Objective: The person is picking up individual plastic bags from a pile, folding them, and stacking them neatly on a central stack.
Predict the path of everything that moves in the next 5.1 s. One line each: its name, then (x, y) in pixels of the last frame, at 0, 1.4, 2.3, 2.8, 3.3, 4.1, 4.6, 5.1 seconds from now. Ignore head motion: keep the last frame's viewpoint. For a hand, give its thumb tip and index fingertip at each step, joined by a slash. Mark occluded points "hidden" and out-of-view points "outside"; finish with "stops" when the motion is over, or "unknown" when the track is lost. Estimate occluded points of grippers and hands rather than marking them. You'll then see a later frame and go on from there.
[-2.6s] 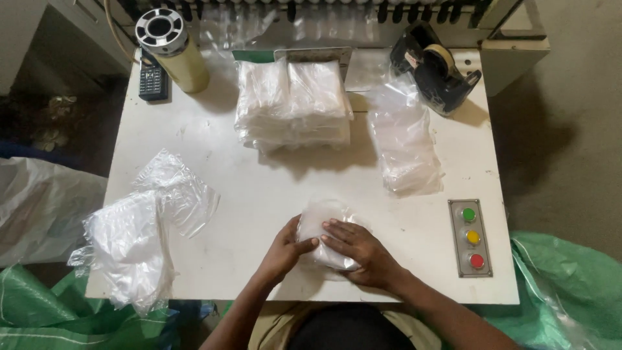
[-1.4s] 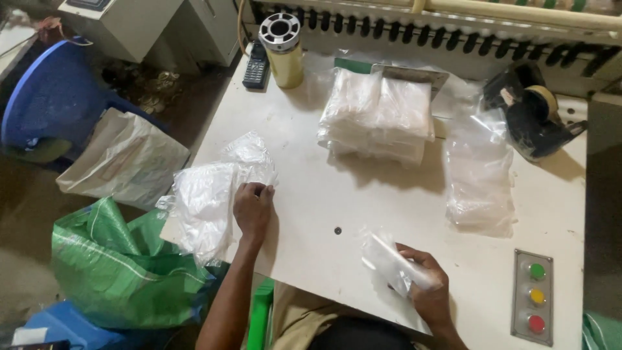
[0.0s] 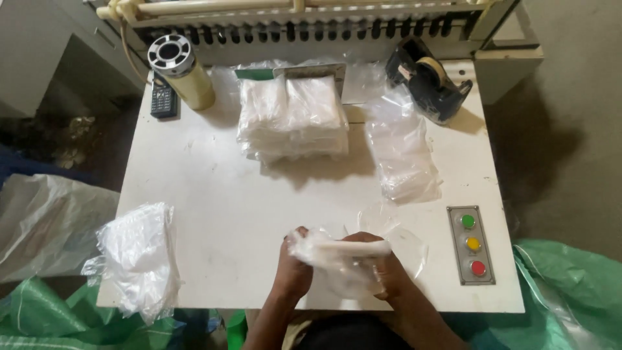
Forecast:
bundle of clear plastic bags: (342, 258) (312, 251) (295, 229) (299, 232) (335, 268) (335, 282) (288, 246) (278, 243)
single clear plastic bag: (316, 248) (311, 249) (295, 229) (299, 233) (335, 269) (335, 283) hidden hidden
left hand: (316, 257)/(307, 251) (347, 272)/(351, 258) (306, 246)/(300, 218) (339, 256)/(337, 242) (313, 250)/(310, 240) (332, 265)/(326, 267) (276, 258)/(275, 265) (269, 250)/(269, 253)
right hand: (351, 261)/(343, 244) (335, 251)/(325, 254) (291, 218)/(292, 194) (363, 241)/(356, 216) (359, 256)/(359, 240) (341, 263)/(348, 266) (466, 101)/(458, 100) (459, 69)/(458, 77)

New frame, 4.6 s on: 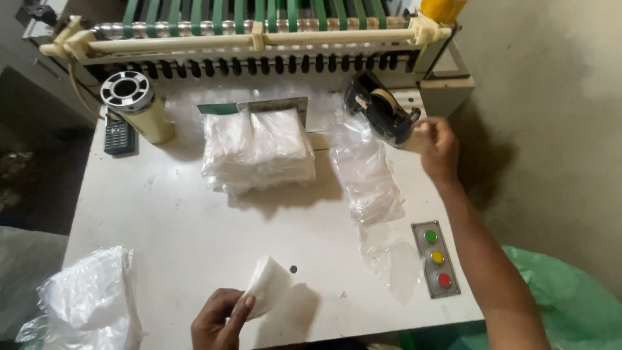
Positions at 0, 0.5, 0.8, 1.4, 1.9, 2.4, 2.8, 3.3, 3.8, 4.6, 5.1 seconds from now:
bundle of clear plastic bags: (266, 286) (256, 283) (265, 272) (294, 261) (250, 218) stops
bundle of clear plastic bags: (367, 179) (367, 179) (367, 179) (367, 179) (367, 179) (359, 179) (362, 209) (341, 279) (330, 281) (326, 259) (336, 277)
single clear plastic bag: (391, 258) (391, 258) (391, 258) (391, 258) (391, 258) (382, 258) (310, 267) hidden hidden hidden hidden
left hand: (253, 299)/(253, 306) (246, 290)/(246, 293) (259, 280)/(257, 282) (313, 275)/(314, 274) (237, 239)/(217, 229) (380, 289)/(383, 282) (287, 264)/(288, 257) (330, 247)/(331, 250) (325, 286)/(325, 283) (305, 270)/(296, 258) (235, 286)/(230, 274)
right hand: (420, 131)/(413, 130) (410, 103)/(410, 110) (424, 120)/(424, 126) (321, 264)/(330, 267) (361, 191)/(362, 185) (354, 165)/(372, 153) (360, 208)/(361, 197) (339, 247)/(348, 248) (339, 286)/(332, 280) (327, 275)/(324, 254) (333, 287)/(329, 263)

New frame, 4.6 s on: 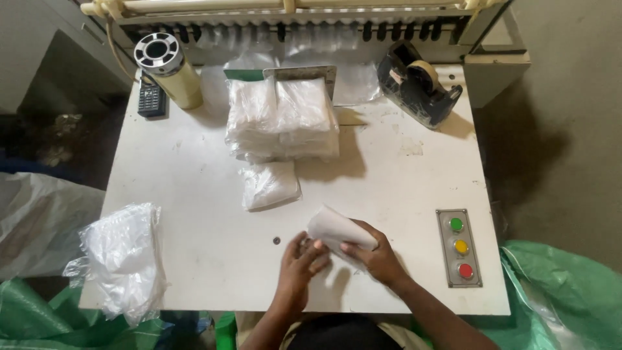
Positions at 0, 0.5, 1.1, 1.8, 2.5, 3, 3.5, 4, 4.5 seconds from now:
bundle of clear plastic bags: (340, 233) (349, 252) (373, 248) (362, 260) (366, 263) (389, 254) (355, 262) (353, 247) (349, 232)
single clear plastic bag: hidden hidden (173, 252) (368, 233) (379, 234) (359, 241) (346, 247) (369, 231) (342, 212)
left hand: (318, 241)/(311, 229) (249, 250)/(246, 237) (179, 251)/(181, 251) (329, 249)/(323, 241) (331, 229)/(332, 224) (335, 240)/(329, 243) (332, 259)/(329, 257) (331, 238)/(340, 224) (342, 242)/(342, 244)
right hand: (340, 249)/(339, 229) (345, 261)/(343, 238) (379, 248)/(379, 231) (378, 281)/(359, 252) (388, 285)/(362, 257) (386, 261)/(381, 240) (359, 263)/(358, 255) (371, 261)/(355, 243) (358, 245)/(351, 236)

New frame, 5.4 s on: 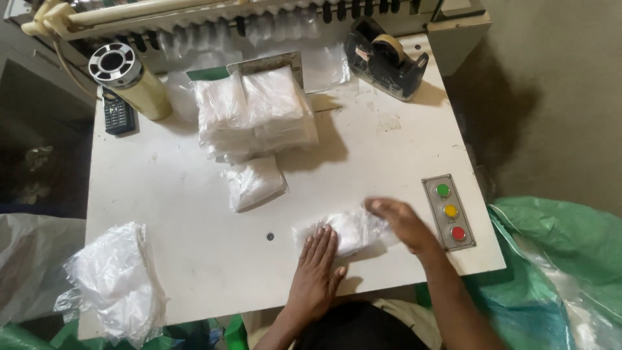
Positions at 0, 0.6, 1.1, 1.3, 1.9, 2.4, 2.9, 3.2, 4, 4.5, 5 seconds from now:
bundle of clear plastic bags: (335, 236) (339, 222) (369, 224) (345, 251) (351, 268) (349, 268) (295, 226) (294, 221) (339, 217) (249, 187) (255, 189)
single clear plastic bag: (345, 233) (363, 218) (369, 226) (345, 245) (351, 265) (349, 269) hidden hidden hidden hidden hidden
left hand: (345, 268)/(336, 232) (340, 242)/(334, 206) (343, 221)/(344, 225) (317, 233)/(318, 225) (345, 255)/(340, 249) (341, 250)/(336, 253) (293, 239)/(289, 243) (303, 233)/(296, 230) (336, 229)/(336, 236) (187, 217)/(194, 202) (132, 97)/(176, 127)
right hand: (380, 207)/(374, 200) (314, 213)/(310, 186) (383, 233)/(377, 211) (370, 239)/(369, 226) (351, 259)/(346, 246) (348, 256)/(354, 254) (432, 66)/(425, 66) (415, 42)/(416, 54) (339, 228)/(337, 211) (274, 222)/(260, 195) (345, 83)/(364, 88)

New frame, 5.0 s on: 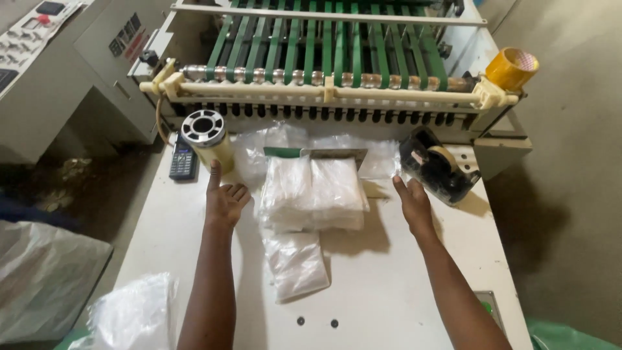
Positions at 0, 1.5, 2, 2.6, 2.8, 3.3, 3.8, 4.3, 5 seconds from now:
bundle of clear plastic bags: (258, 148) (300, 341) (368, 338) (381, 347) (374, 323) (379, 345) (383, 344) (405, 335) (454, 324)
single clear plastic bag: hidden hidden hidden hidden hidden hidden hidden (141, 327) (327, 349)
left hand: (209, 159)/(229, 184) (287, 348)/(287, 306) (346, 326)/(341, 322) outside/(358, 341) outside/(350, 331) (356, 325)/(345, 297) (369, 332)/(364, 324) (176, 344)/(168, 341) (301, 333)/(304, 320)
right hand: (395, 177)/(409, 182) (394, 329)/(384, 271) (413, 318)/(386, 315) outside/(373, 316) outside/(392, 334) outside/(367, 336) outside/(382, 321) (406, 342)/(412, 319) (456, 330)/(462, 312)

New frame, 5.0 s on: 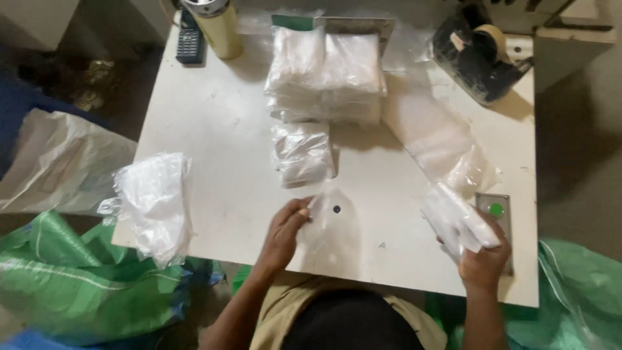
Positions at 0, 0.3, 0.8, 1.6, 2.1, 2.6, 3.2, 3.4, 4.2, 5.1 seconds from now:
bundle of clear plastic bags: (459, 222) (437, 247) (423, 245) (409, 234) (398, 200) (352, 217) (352, 211) (353, 217) (365, 244) (349, 243)
single clear plastic bag: (326, 228) (370, 234) (379, 226) (405, 204) (394, 192) (352, 217) (369, 212) (360, 215) (365, 244) (349, 243)
left hand: (302, 211)/(306, 203) (344, 204)/(367, 221) (358, 220)/(351, 223) (383, 232)/(394, 222) (412, 247)/(410, 248) (389, 262)/(388, 259) (342, 227)/(344, 193) (345, 239)/(348, 207) (352, 225)/(348, 206) (340, 235)/(335, 241)
right hand: (460, 228)/(470, 213) (447, 261)/(451, 230) (433, 252)/(426, 224) (410, 237)/(411, 216) (406, 222)/(404, 216) (375, 233)/(374, 226) (319, 205)/(335, 163) (330, 218)/(343, 176) (380, 228)/(382, 213) (427, 186)/(421, 189)

